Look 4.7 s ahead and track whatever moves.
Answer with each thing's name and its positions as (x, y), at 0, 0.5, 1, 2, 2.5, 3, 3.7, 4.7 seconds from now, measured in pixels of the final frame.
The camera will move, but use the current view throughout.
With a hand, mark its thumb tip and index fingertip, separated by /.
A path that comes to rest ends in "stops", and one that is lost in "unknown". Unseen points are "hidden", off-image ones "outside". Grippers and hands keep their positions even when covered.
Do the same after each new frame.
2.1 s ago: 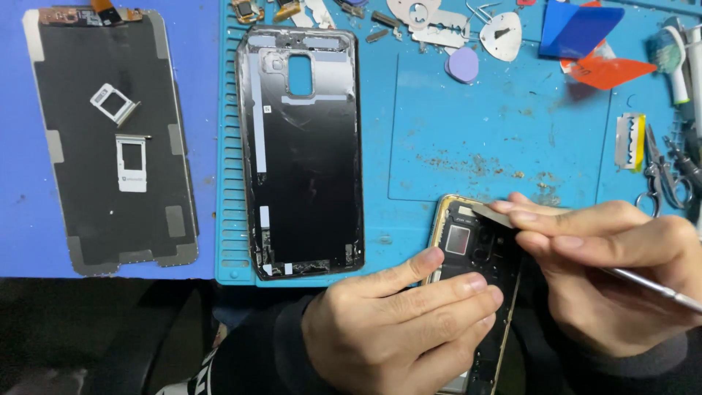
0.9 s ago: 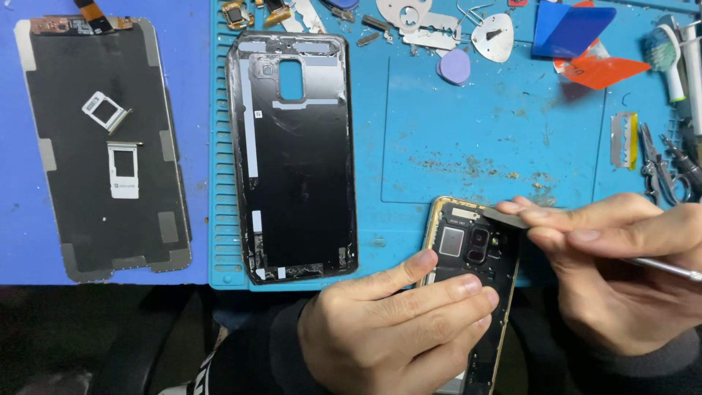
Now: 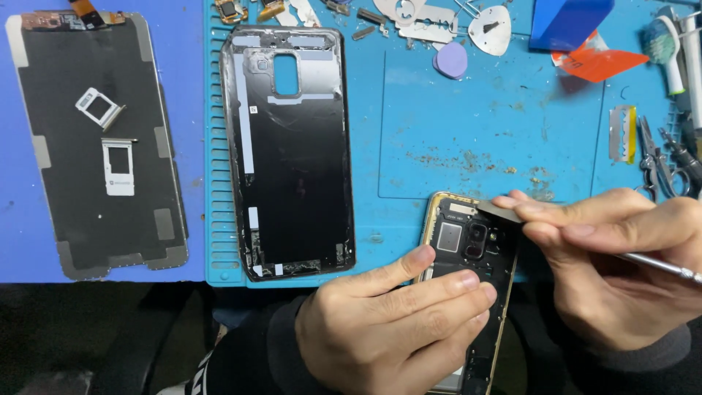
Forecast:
metal scalpel with flat blade: (614, 252) (606, 262) (602, 259) (626, 249) (626, 256) (630, 256) (627, 252) (623, 250)
right hand: (534, 229)/(595, 231) (525, 246)/(551, 242) (520, 245)/(560, 236) (542, 221)/(558, 233) (542, 223)/(556, 237) (546, 228)/(562, 237) (550, 233)/(594, 234) (540, 235)/(601, 229)

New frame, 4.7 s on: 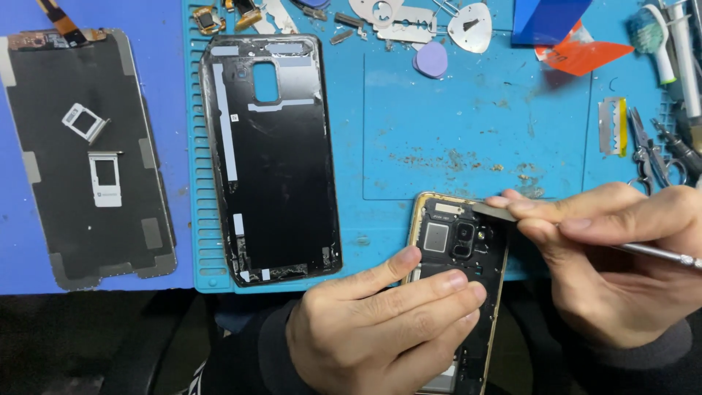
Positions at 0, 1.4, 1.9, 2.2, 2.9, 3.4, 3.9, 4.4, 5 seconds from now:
metal scalpel with flat blade: (612, 242) (611, 259) (623, 252) (657, 234) (628, 257) (630, 257) (628, 254) (620, 240) (620, 241)
right hand: (530, 230)/(589, 221) (534, 231)/(557, 233) (541, 225)/(553, 232) (586, 216)/(637, 213) (535, 229)/(545, 231) (538, 228)/(551, 236) (536, 225)/(564, 234) (542, 224)/(579, 222) (541, 227)/(575, 222)

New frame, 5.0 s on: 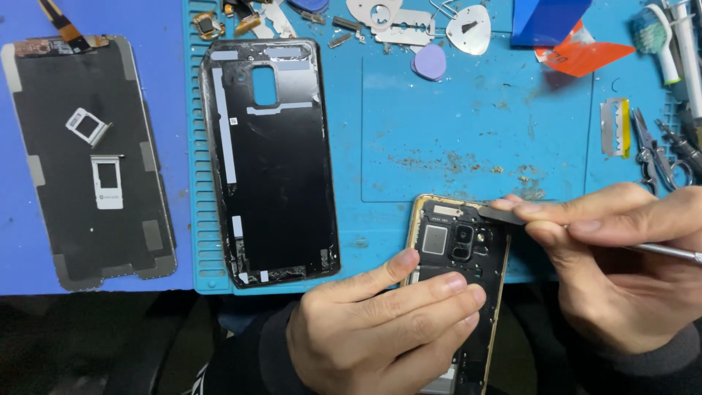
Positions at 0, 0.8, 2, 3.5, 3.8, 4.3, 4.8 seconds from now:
metal scalpel with flat blade: (620, 242) (613, 246) (608, 239) (577, 236) (582, 239) (581, 243) (587, 245)
right hand: (540, 228)/(575, 223) (521, 230)/(593, 226) (536, 227)/(585, 216) (502, 230)/(561, 225) (509, 232)/(569, 226) (501, 231)/(564, 227) (509, 232)/(570, 229)

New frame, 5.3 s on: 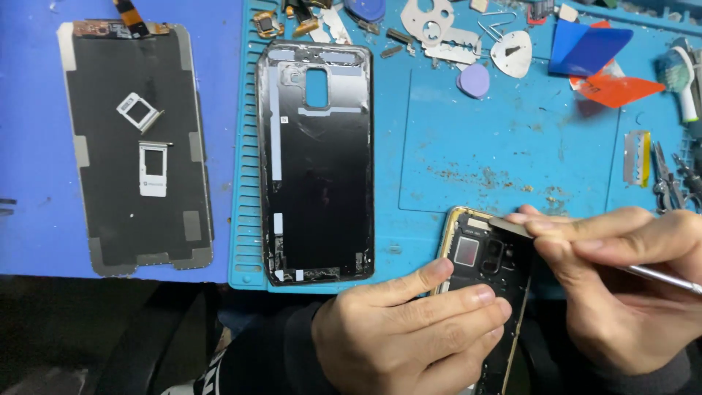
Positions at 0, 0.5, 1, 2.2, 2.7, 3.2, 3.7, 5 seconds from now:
metal scalpel with flat blade: (623, 266) (612, 268) (600, 269) (606, 281) (602, 280) (626, 279) (615, 264) (590, 265)
right hand: (549, 249)/(612, 248) (532, 245)/(594, 250) (520, 250)/(581, 250) (517, 249)/(586, 258) (517, 253)/(578, 253) (544, 257)/(611, 259) (532, 248)/(593, 249) (503, 240)/(563, 245)

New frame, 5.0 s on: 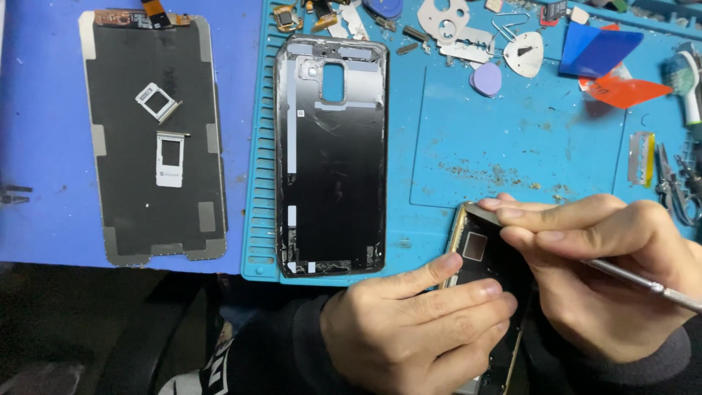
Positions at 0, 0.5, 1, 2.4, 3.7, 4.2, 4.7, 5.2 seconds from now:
opened gold-framed smartphone: (482, 303) (486, 309) (483, 306) (498, 310) (618, 357) (560, 260) (529, 240) (528, 260)
metal scalpel with flat blade: (598, 264) (618, 265) (617, 257) (699, 249) outside outside outside outside
left hand: (488, 326)/(492, 328) (494, 331)/(497, 330) (493, 329)/(484, 334) (503, 335)/(520, 327) (583, 376)/(602, 371) (525, 282)/(548, 284) (515, 267)/(541, 259) (521, 294)/(549, 282)
right hand: (511, 240)/(572, 245) (541, 249)/(593, 249) (535, 243)/(591, 239) (650, 222)/(678, 226) outside outside (679, 250)/outside (676, 268)/(689, 279)

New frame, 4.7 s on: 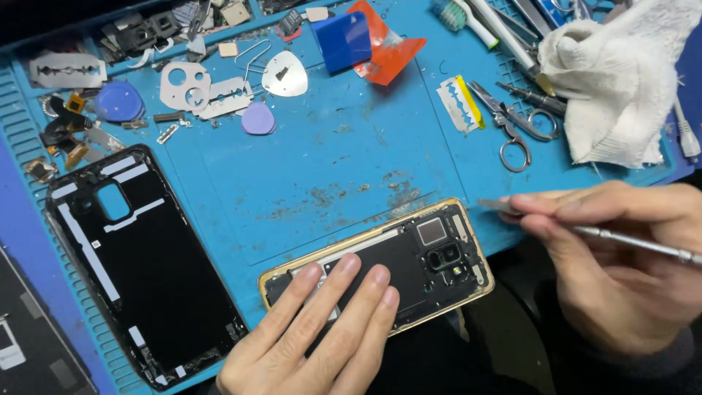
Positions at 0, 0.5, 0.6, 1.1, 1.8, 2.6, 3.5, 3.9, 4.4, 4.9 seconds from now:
opened gold-framed smartphone: (377, 276) (392, 291) (395, 294) (391, 296) (389, 297) (393, 299) (389, 300) stops
metal scalpel with flat blade: (609, 235) (625, 255) (623, 260) (630, 259) (610, 248) (621, 262) (609, 275) (628, 289) (617, 269) (607, 292)
left hand: (374, 308)/(389, 295) (396, 327)/(410, 310) (395, 329)/(416, 312) (408, 325)/(415, 308) (403, 319)/(412, 306) (404, 326)/(412, 310) (400, 332)/(412, 317) (393, 337)/(407, 322) (396, 327)/(403, 329) (395, 325)/(404, 329)
right hand: (534, 219)/(590, 202) (542, 235)/(556, 243) (536, 241)/(537, 248) (558, 243)/(582, 245) (534, 235)/(553, 233) (540, 240)/(542, 255) (532, 249)/(571, 246) (561, 269)/(594, 247) (540, 244)/(561, 239) (533, 258)/(559, 256)

